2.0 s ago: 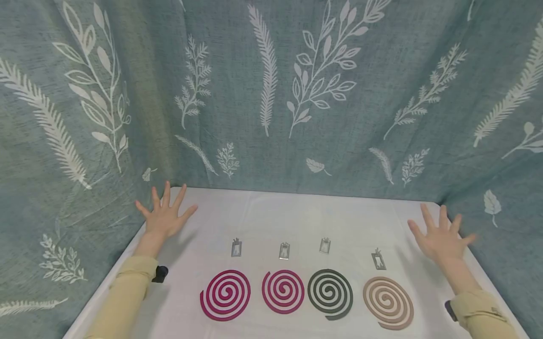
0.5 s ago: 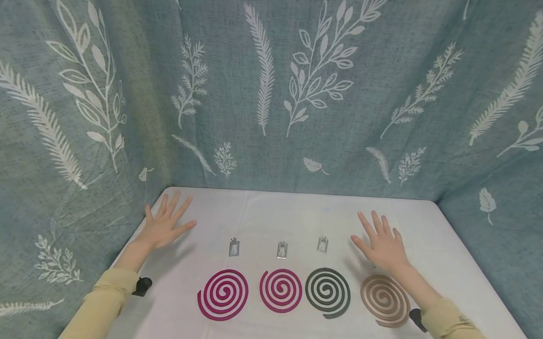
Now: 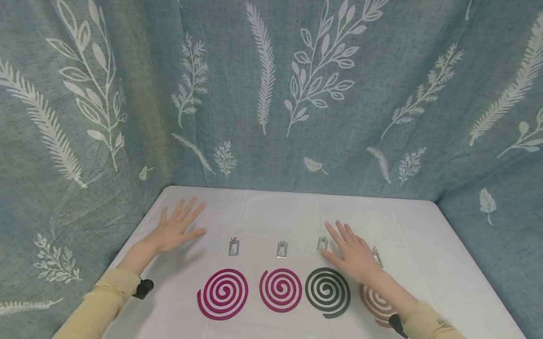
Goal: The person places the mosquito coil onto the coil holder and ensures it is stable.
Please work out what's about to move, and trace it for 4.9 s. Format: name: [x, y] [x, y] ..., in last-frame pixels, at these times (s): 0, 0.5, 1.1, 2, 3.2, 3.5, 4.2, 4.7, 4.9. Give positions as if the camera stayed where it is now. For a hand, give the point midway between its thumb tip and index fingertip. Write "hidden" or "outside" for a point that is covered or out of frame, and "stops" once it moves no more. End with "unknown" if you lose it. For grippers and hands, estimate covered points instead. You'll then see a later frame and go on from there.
magenta spiral mosquito coil: [223, 294] [223, 294] [223, 294] [223, 294] [225, 291] [226, 288] [226, 282] [229, 278] [230, 273]
left hand: [197, 214] [208, 224] [213, 247] [213, 271] [214, 271] [214, 269] [212, 265] [213, 261] [213, 258]
right hand: [313, 235] [289, 247] [268, 261] [238, 283] [236, 281] [236, 278] [235, 268] [239, 264] [243, 260]

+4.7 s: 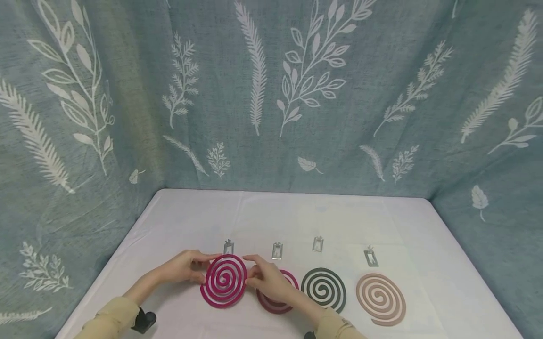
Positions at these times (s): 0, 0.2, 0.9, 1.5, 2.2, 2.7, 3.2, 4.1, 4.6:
magenta spiral mosquito coil: [224, 281] [225, 275] [227, 256] [231, 238] [231, 225] [233, 222] [231, 225] [230, 233] [230, 237]
left hand: [207, 264] [207, 261] [204, 244] [205, 229] [202, 219] [203, 218] [205, 219] [204, 228] [204, 232]
right hand: [234, 266] [237, 262] [241, 245] [246, 230] [244, 224] [244, 224] [242, 227] [240, 233] [240, 236]

